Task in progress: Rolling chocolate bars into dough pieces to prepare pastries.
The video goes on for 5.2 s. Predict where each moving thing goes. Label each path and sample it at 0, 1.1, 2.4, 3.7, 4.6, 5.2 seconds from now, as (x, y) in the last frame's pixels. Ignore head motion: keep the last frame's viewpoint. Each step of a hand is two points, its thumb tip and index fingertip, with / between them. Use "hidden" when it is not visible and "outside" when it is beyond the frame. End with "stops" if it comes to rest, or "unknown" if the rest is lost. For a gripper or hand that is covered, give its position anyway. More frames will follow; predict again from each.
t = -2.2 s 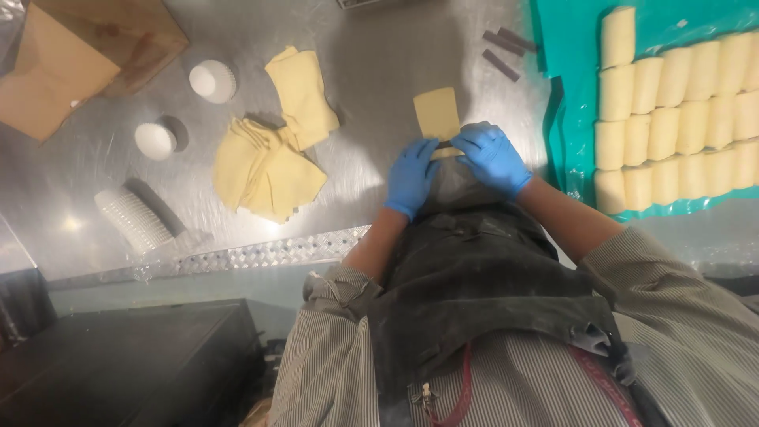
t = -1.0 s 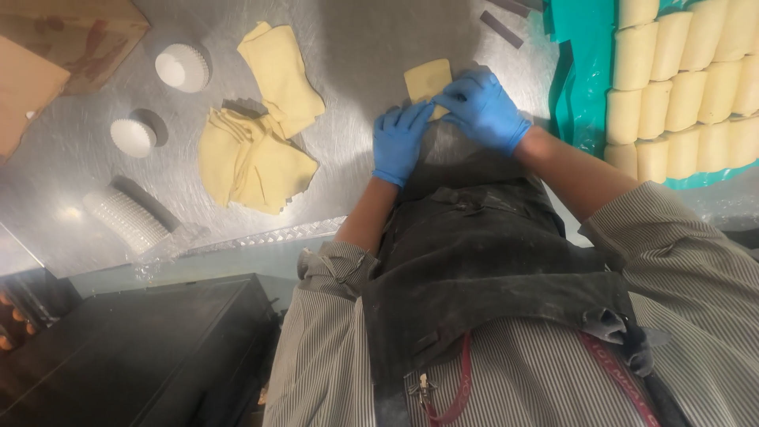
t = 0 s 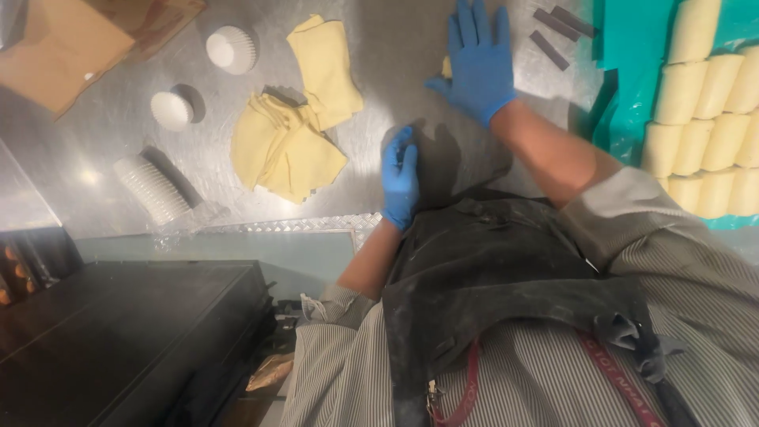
rectangular dough piece: (448, 68) outside (699, 32) (699, 32) hidden hidden
rectangular dough piece: (325, 69) (325, 69) (306, 91) (423, 148) (444, 137) (448, 124)
dark chocolate stick: (549, 50) (549, 50) (549, 50) (549, 50) (448, 163) (452, 152)
left hand: (412, 151)/(408, 131) (543, 25)/outside (299, 59)/(300, 26) (435, 143)/(452, 120) (440, 158)/(442, 146) (441, 163)/(439, 159)
right hand: (431, 80)/(451, 21) outside (478, 113)/(470, 84) (517, 114)/(517, 106) (471, 151)/(465, 147) (465, 159)/(474, 157)

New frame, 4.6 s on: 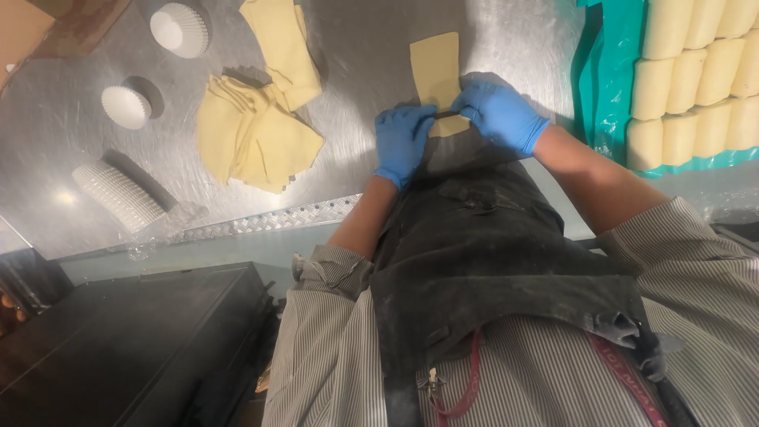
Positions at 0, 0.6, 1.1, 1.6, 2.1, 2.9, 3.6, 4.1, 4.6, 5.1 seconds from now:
rectangular dough piece: (438, 81) (439, 70) (440, 69) (443, 68) (439, 81) (431, 68) (434, 75) (434, 65) (439, 68) (436, 60)
dark chocolate stick: hidden hidden hidden hidden outside (435, 105) (438, 107) hidden hidden hidden
left hand: (431, 121)/(432, 107) (433, 127)/(430, 122) (421, 98)/(418, 91) (454, 141)/(452, 107) (449, 149)/(437, 105) (429, 115)/(435, 99) (432, 123)/(433, 103) (431, 112)/(433, 93) (430, 109)/(434, 86) (425, 101)/(431, 75)
right hand: (465, 109)/(458, 105) (459, 118)/(468, 115) (469, 85)/(465, 72) (468, 128)/(467, 109) outside (451, 105)/(441, 100) (447, 117)/(446, 101) (446, 101)/(446, 86) (444, 107)/(445, 89) (448, 83)/(447, 73)

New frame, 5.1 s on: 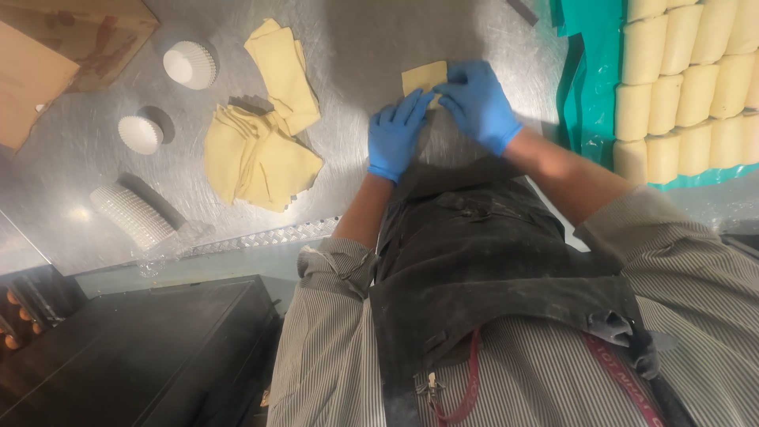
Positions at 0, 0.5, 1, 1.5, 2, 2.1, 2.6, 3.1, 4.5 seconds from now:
rectangular dough piece: (426, 84) (426, 76) (418, 68) (459, 70) outside outside outside stops
rectangular dough piece: hidden hidden hidden hidden hidden hidden (228, 96) (266, 76) (266, 115)
dark chocolate stick: (522, 11) (522, 11) (522, 11) (522, 11) (522, 11) (522, 11) (424, 29) (410, 86) (450, 63)
left hand: (421, 120)/(426, 96) (410, 106)/(415, 79) (377, 123)/(374, 105) (373, 99)/(410, 64) (365, 130)/(374, 120) (352, 145)/(360, 130) (328, 189)/(327, 173) (266, 85)/(248, 49) (260, 122)/(259, 111)
right hand: (442, 103)/(441, 94) (430, 118)/(414, 91) (400, 88)/(408, 38) (447, 86)/(452, 42) outside outside (447, 33)/(456, 4) (448, 71)/(452, 64) (465, 64)/(464, 55)

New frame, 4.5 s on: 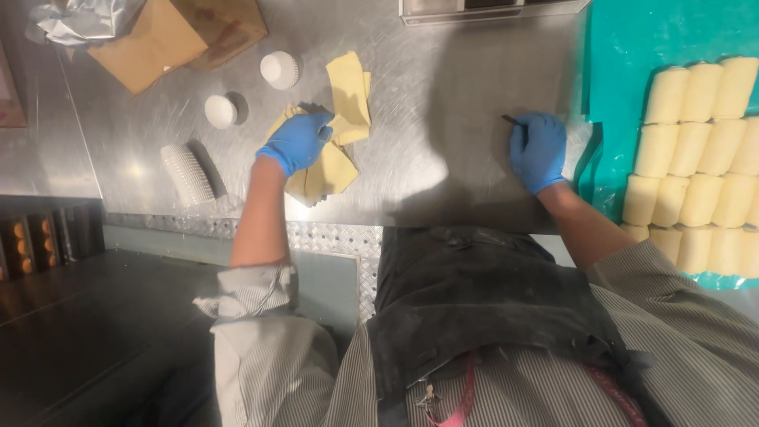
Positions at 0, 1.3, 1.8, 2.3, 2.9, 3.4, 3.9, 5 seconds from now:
rectangular dough piece: (336, 126) (467, 150) (487, 155) (465, 144) (455, 138) (458, 136) (456, 133) (461, 148)
dark chocolate stick: (512, 121) (495, 141) (513, 129) (497, 152) (451, 167) (451, 156) (451, 154) hidden
left hand: (329, 130)/(330, 121) (452, 173)/(457, 156) (363, 103)/(340, 87) (465, 176)/(459, 173) (447, 175)/(447, 163) (448, 166)/(449, 170) (449, 169)/(448, 166) (389, 164)/(382, 153)
right hand: (516, 129)/(517, 122) (474, 163)/(498, 166) (495, 148)/(518, 149) (480, 163)/(494, 166) (480, 167)/(472, 167) (478, 161)/(472, 160) (481, 162)/(484, 161) (526, 86)/(516, 70)

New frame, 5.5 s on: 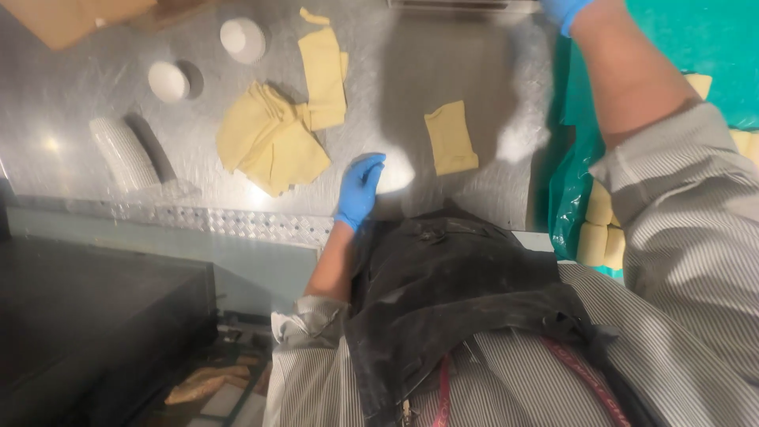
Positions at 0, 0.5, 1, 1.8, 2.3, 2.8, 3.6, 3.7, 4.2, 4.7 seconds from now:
rectangular dough piece: (451, 139) (451, 139) (454, 124) (452, 131) (453, 120) (452, 124) (431, 126) (428, 116) (427, 146) (590, 127)
left hand: (383, 165)/(384, 157) (382, 160)/(385, 154) (439, 166)/(449, 145) (450, 166)/(457, 152) (447, 165)/(460, 142) (448, 155)/(453, 135) (402, 165)/(385, 138) (391, 175)/(378, 151) (384, 159)/(416, 141) (453, 113)/(466, 91)

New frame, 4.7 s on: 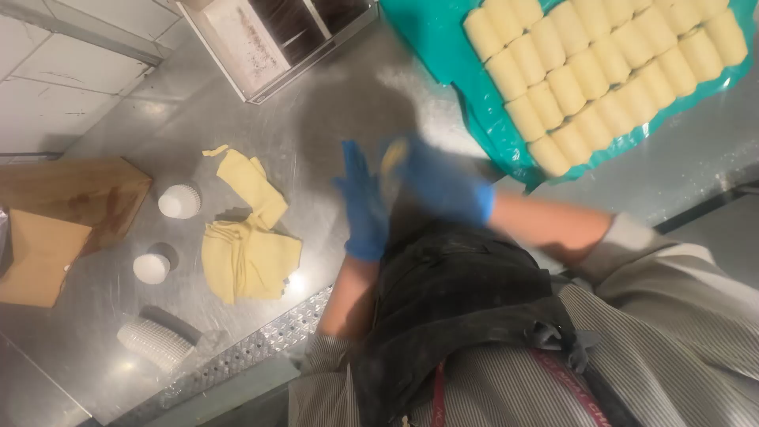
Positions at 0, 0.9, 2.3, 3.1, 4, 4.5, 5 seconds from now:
rectangular dough piece: (393, 158) (470, 35) hidden (379, 151) stops
rectangular dough piece: (251, 186) (251, 186) (302, 226) (357, 219) (348, 177) (370, 177) (359, 182)
rectangular dough piece: hidden hidden (274, 248) (259, 245) (204, 243) stops
left hand: (336, 181)/(343, 152) (377, 190)/(336, 170) (314, 235)/(303, 230) (232, 240)/(250, 239) (358, 207)/(346, 187) (339, 161)/(338, 162) (318, 167)/(320, 155)
right hand: (402, 166)/(392, 166) (475, 40)/outside (359, 214)/(363, 205) (380, 214)/(382, 205) (381, 134)/(372, 140) unknown

